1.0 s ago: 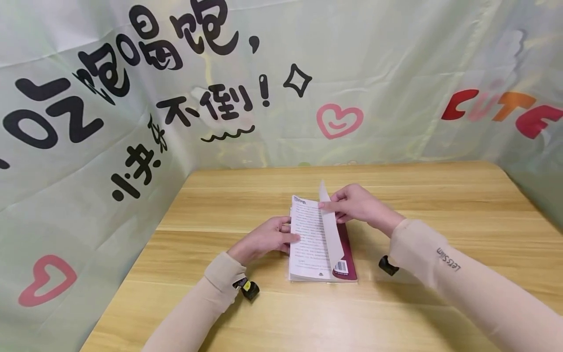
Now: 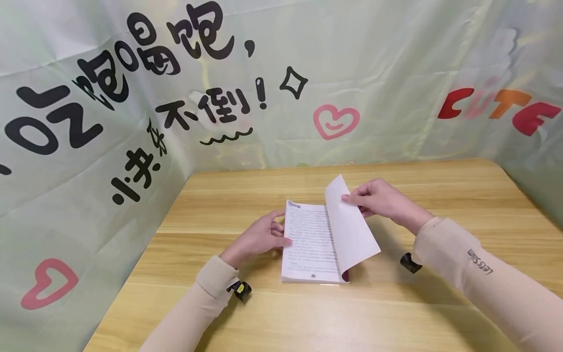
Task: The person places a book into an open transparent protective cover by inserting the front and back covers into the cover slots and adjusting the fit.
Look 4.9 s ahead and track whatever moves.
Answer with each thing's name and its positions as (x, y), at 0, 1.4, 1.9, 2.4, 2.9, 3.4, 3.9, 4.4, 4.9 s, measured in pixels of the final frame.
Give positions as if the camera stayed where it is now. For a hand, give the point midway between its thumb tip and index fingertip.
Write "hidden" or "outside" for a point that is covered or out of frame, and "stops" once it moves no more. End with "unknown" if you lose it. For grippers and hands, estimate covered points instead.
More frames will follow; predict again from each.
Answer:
transparent plastic book cover: (354, 242) (354, 242) (354, 242) (370, 242) (372, 243) (375, 243) stops
left hand: (295, 228) (349, 224) (349, 227) (349, 232) (354, 236) unknown
right hand: (350, 205) (361, 223) (374, 234) (382, 239) (386, 238) (383, 237) (379, 252) stops

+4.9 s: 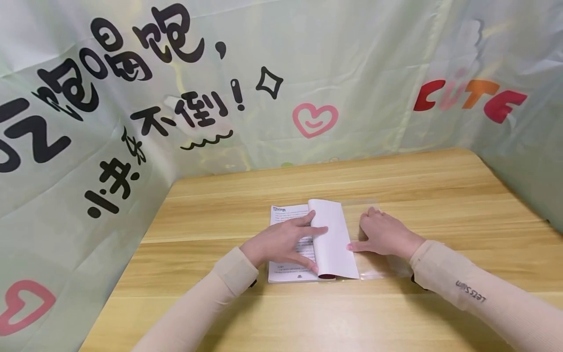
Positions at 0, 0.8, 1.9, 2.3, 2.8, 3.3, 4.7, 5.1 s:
left hand: (328, 252) (335, 255) (338, 255) (338, 255) (341, 255) (349, 254) stops
right hand: (363, 246) (365, 230) (367, 226) (368, 225) (367, 226) (367, 225) (364, 229) (363, 230)

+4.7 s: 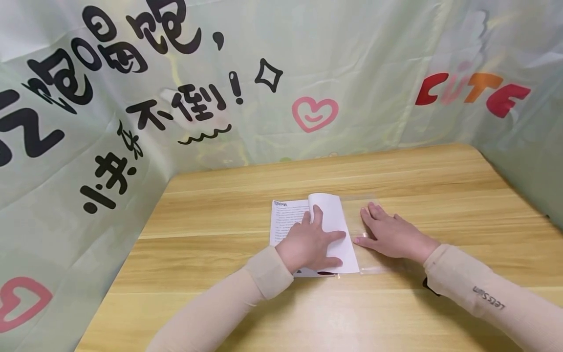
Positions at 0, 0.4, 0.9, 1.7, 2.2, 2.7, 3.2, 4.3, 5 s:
maroon paperback book: (313, 237) (313, 236) (314, 237) (314, 237) (315, 237) (318, 238) (321, 238) (323, 239) (328, 238)
left hand: (348, 250) (352, 250) (345, 245) (333, 256) (335, 256) (340, 257) (346, 253) (340, 230) (347, 231)

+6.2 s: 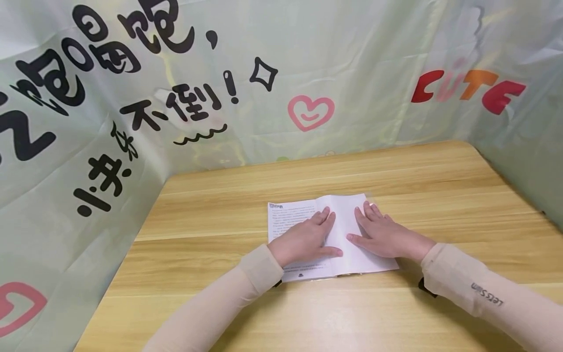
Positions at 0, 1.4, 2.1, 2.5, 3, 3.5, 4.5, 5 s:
maroon paperback book: (331, 238) (330, 236) (341, 233) (354, 229) (334, 234) (332, 233) (327, 230) (326, 226)
transparent plastic book cover: (340, 237) (335, 235) (345, 233) (357, 229) (337, 233) (332, 233) (327, 230) (326, 226)
left hand: (343, 234) (340, 229) (318, 231) (314, 240) (310, 239) (312, 236) (302, 230) (306, 229)
right hand: (358, 224) (371, 209) (385, 203) (391, 195) (345, 215) (331, 241) (332, 256) (330, 250)

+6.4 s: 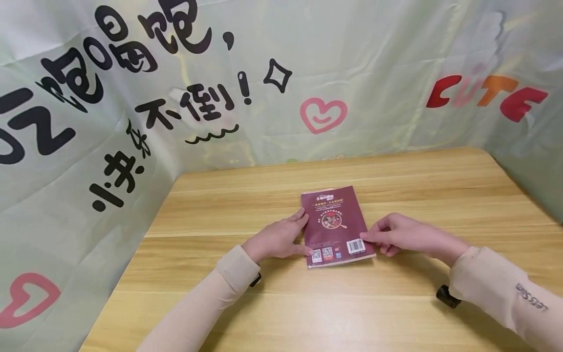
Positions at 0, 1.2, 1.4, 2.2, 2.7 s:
maroon paperback book: (336, 226) (329, 229) (330, 230) (335, 231) (356, 208)
transparent plastic book cover: (336, 226) (329, 229) (330, 230) (335, 231) (356, 208)
left hand: (315, 234) (348, 190) (346, 190) (351, 192) (349, 168)
right hand: (372, 245) (360, 255) (360, 256) (360, 256) (380, 198)

